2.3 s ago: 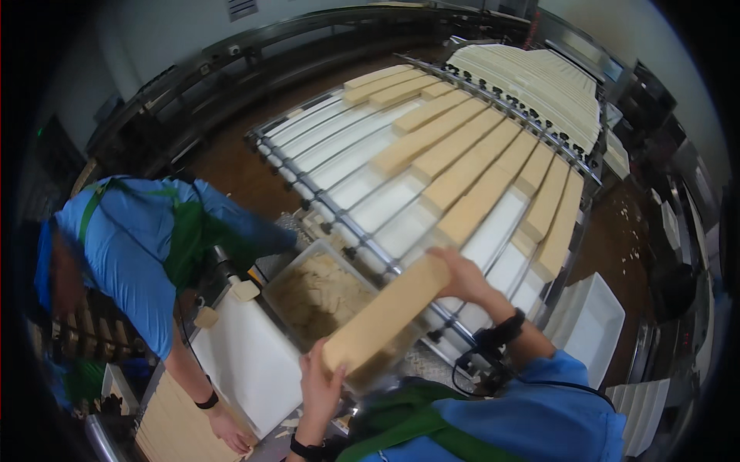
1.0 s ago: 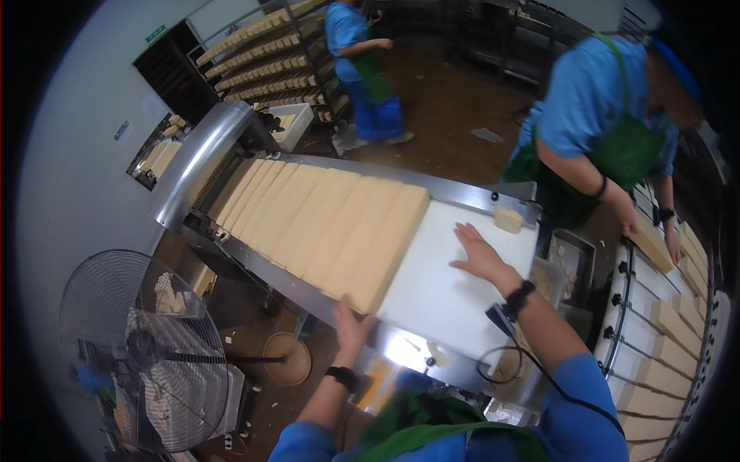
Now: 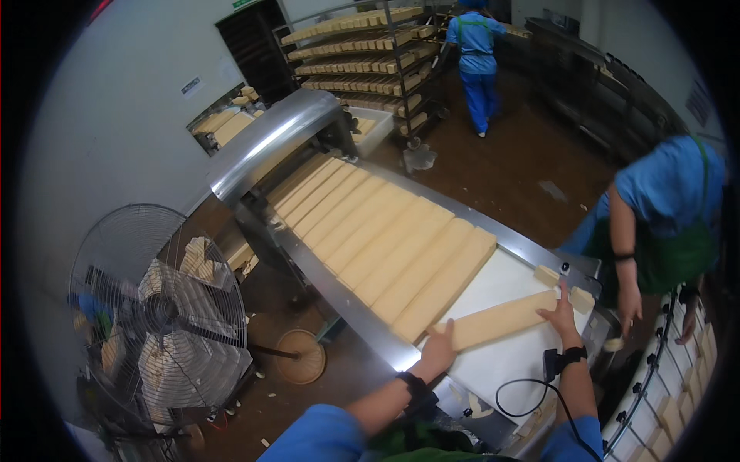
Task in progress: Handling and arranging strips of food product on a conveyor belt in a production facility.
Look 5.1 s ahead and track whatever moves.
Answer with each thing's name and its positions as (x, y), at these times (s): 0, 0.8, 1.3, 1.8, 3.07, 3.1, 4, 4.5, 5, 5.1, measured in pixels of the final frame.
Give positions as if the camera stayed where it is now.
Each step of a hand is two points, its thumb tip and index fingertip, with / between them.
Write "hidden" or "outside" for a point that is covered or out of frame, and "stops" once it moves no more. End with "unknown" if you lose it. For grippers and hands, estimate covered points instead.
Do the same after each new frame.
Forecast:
long beige food strip: (499, 320) outside outside hidden hidden hidden hidden hidden hidden hidden
long beige food strip: (423, 270) (423, 270) (423, 270) (423, 270) (499, 333) (506, 337) outside hidden hidden hidden
left hand: (456, 352)/(449, 320) outside/(560, 455) outside outside/(575, 448) (447, 358)/(448, 323) (450, 358)/(453, 323) outside outside (482, 400)/(485, 379) (455, 378)/(450, 353)
right hand: (540, 313)/(556, 294) outside outside outside/(590, 460) (551, 326)/(562, 306) (551, 336)/(567, 317) unknown

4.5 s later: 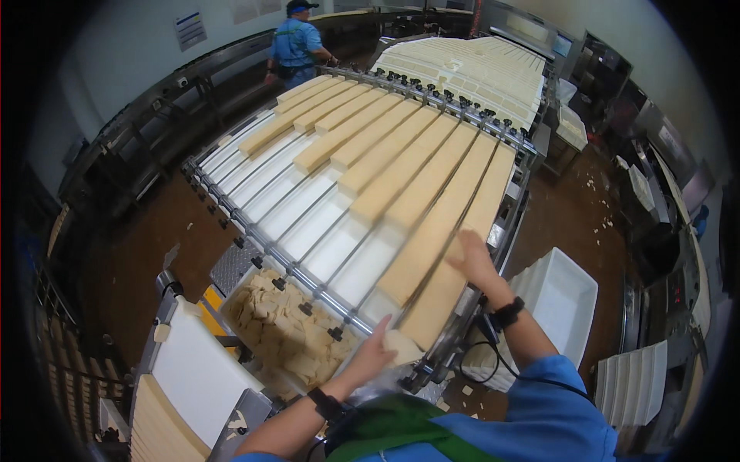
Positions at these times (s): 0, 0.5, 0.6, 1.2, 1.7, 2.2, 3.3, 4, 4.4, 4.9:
long beige food strip: (443, 291) (407, 264) hidden hidden hidden hidden hidden hidden hidden hidden
long beige food strip: (171, 425) (171, 425) (171, 425) (190, 402) (206, 383) (208, 354) (302, 210) hidden hidden hidden
long beige food strip: (175, 429) (175, 429) (175, 429) (175, 429) (175, 429) (175, 429) (175, 429) (175, 429) (175, 429) (189, 403)
small beige end slice: hidden hidden hidden hidden hidden (174, 321) (174, 321) (174, 321) (176, 321) (189, 312)
left hand: (392, 355)/(386, 320) (243, 412)/(228, 408) (233, 430)/(215, 431) (226, 434)/(207, 440) (230, 414)/(203, 403) (216, 404)/(194, 395) (277, 212)/(283, 214) unknown
right hand: (448, 259)/(458, 234) (266, 360)/(245, 336) (233, 365)/(211, 344) (172, 354)/(158, 351) (196, 333)/(180, 317) (233, 321)/(220, 294) (304, 186)/(294, 180) (212, 264)/(202, 255) (186, 324)/(169, 312) (169, 370)/(156, 361)

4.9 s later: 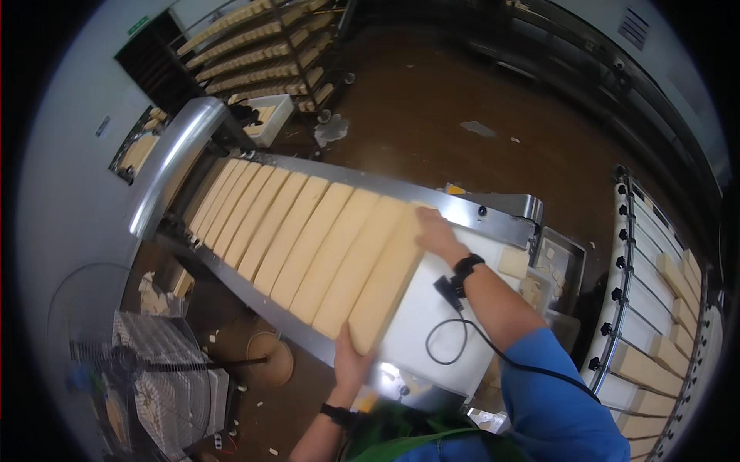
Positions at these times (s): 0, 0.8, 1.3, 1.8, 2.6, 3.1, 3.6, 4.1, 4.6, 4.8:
long beige food strip: (387, 277) (490, 287) (614, 279) (666, 322) (666, 322) (666, 322) (666, 322) (666, 322) (666, 322) hidden
long beige food strip: (357, 266) (357, 266) (357, 266) (357, 266) (389, 279) (435, 303) (585, 253) (646, 258) (685, 300) hidden
left hand: (375, 350)/(345, 323) (440, 309)/(442, 269) (605, 248)/(615, 239) (620, 304)/(625, 282) (382, 352)/(350, 326) (392, 348)/(379, 307) (523, 257)/(531, 217) (607, 220)/(621, 209) (595, 291)/(596, 267) (438, 304)/(433, 286)
right hand: (419, 237)/(420, 210) (533, 305)/(553, 277) (634, 292)/(647, 287) (631, 296)/(635, 287) (425, 239)/(423, 210) (484, 300)/(507, 263) (596, 273)/(616, 248) (645, 260)/(659, 261) (622, 291)/(624, 274) (549, 292)/(557, 263)

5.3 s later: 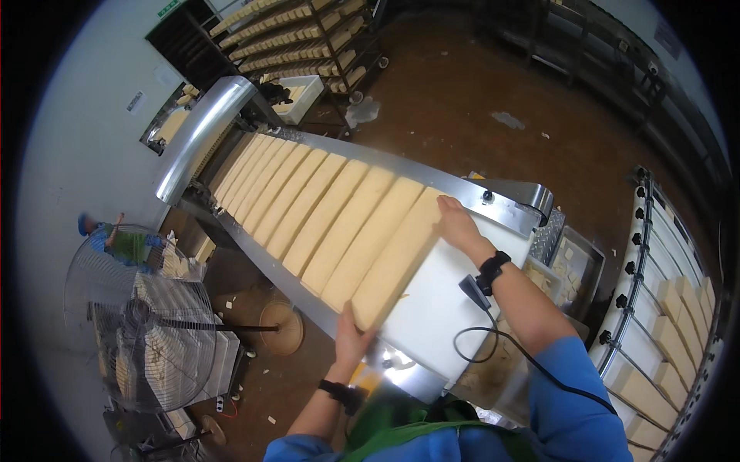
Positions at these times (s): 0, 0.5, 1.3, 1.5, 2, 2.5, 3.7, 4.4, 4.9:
long beige food strip: (399, 259) (450, 283) (624, 323) (639, 344) (656, 367) (656, 367) (656, 367) hidden hidden
long beige food strip: (370, 244) (370, 244) (370, 244) (370, 244) (370, 244) (406, 257) (595, 402) (639, 422) (639, 422)
long beige food strip: (345, 230) (345, 230) (345, 230) (345, 230) (345, 230) (345, 230) (345, 230) (345, 230) (408, 256)
left hand: (375, 328)/(347, 301) (386, 326)/(383, 288) (600, 288)/(615, 273) (616, 310)/(634, 299) (426, 308)/(419, 285) (381, 329)/(357, 298) (558, 372)/(583, 357) (464, 322)/(465, 295) (380, 331)/(355, 299)
right hand: (436, 226)/(440, 198) (493, 263)/(513, 247) (645, 343)/(655, 338) (646, 342)/(659, 347) (535, 289)/(550, 257) (438, 217)/(440, 196) (611, 414)/(633, 406) (540, 326)/(556, 298) (437, 220)/(440, 200)

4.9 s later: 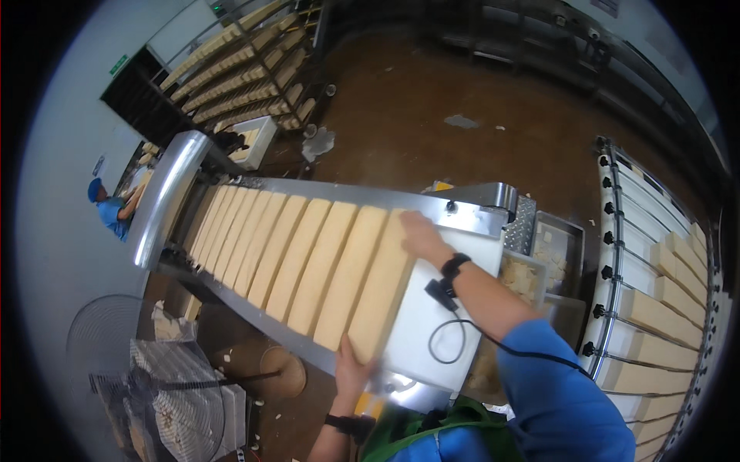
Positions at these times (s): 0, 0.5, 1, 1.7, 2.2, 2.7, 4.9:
long beige food strip: (382, 285) (440, 310) (565, 204) (641, 219) (654, 224) stops
long beige food strip: (348, 276) (348, 276) (348, 276) (348, 276) (348, 276) (384, 283) (375, 291)
left hand: (374, 361)/(342, 337) (379, 352)/(363, 316) (507, 219)/(502, 173) (595, 187)/(601, 169) (433, 294)/(422, 273) (375, 362)/(342, 336) (370, 369)/(339, 344)
right hand: (402, 243)/(400, 223) (467, 307)/(479, 270) (586, 221)/(602, 197) (625, 203)/(639, 201) (533, 243)/(538, 210) (403, 245)/(401, 221) (409, 253)/(408, 225)

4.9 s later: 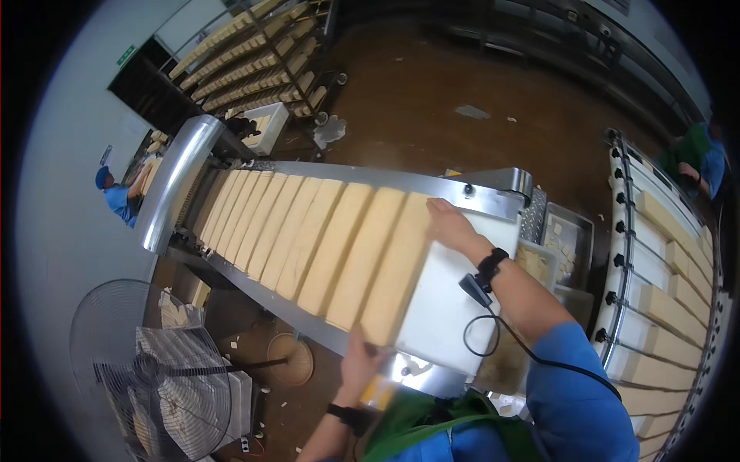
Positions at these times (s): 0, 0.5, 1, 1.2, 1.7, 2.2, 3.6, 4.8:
long beige food strip: (397, 271) (437, 295) (594, 364) (632, 427) (636, 445) hidden hidden hidden
long beige food strip: hidden hidden hidden hidden hidden hidden (382, 266) (562, 458)
left hand: (387, 352)/(357, 326) (405, 340)/(395, 304) (477, 356)/(485, 319) (526, 400)/(551, 370) (580, 421)/(607, 407) (497, 361)/(504, 339) (367, 329)/(346, 298) (513, 441)/(544, 426)
right hand: (430, 236)/(430, 207) (501, 259)/(515, 235) (572, 366)/(602, 339) (598, 424)/(629, 403) (627, 421)/(643, 418) (563, 374)/(581, 342) (416, 225)/(424, 207) (583, 461)/(610, 446)

